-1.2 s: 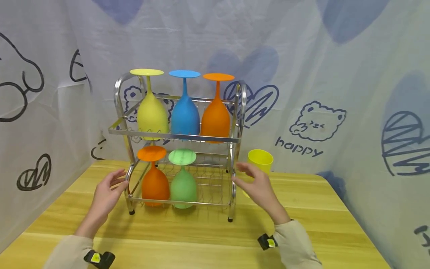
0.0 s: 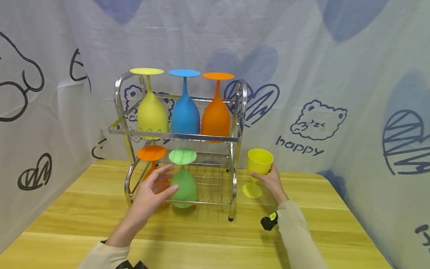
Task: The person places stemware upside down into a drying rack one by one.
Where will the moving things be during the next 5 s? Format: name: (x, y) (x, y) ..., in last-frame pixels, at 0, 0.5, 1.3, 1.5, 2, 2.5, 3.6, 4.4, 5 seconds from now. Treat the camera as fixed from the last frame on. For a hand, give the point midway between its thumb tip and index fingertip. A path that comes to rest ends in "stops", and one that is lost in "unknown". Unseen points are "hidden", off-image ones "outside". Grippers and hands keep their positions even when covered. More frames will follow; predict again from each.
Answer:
yellow plastic goblet: (259, 167) (262, 170) (263, 179) (260, 183) (255, 192) (255, 198) (250, 183) (254, 192) (255, 191)
left hand: (176, 174) (187, 178) (205, 179) (211, 181) (231, 185) (238, 189) (224, 178) (225, 180) (200, 199)
right hand: (256, 165) (259, 169) (260, 179) (258, 184) (251, 191) (249, 196) (258, 184) (257, 187) (256, 188)

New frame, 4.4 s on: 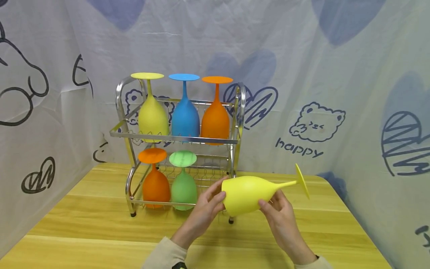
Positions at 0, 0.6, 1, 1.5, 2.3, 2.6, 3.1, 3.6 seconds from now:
yellow plastic goblet: (253, 193) (254, 193) (249, 192) (240, 189) (220, 181) (214, 183) (211, 183) (211, 184)
left hand: (225, 182) (200, 201) (158, 188) (126, 171) (133, 172) stops
right hand: (256, 188) (255, 189) (251, 189) (240, 188) (221, 180) (212, 178) stops

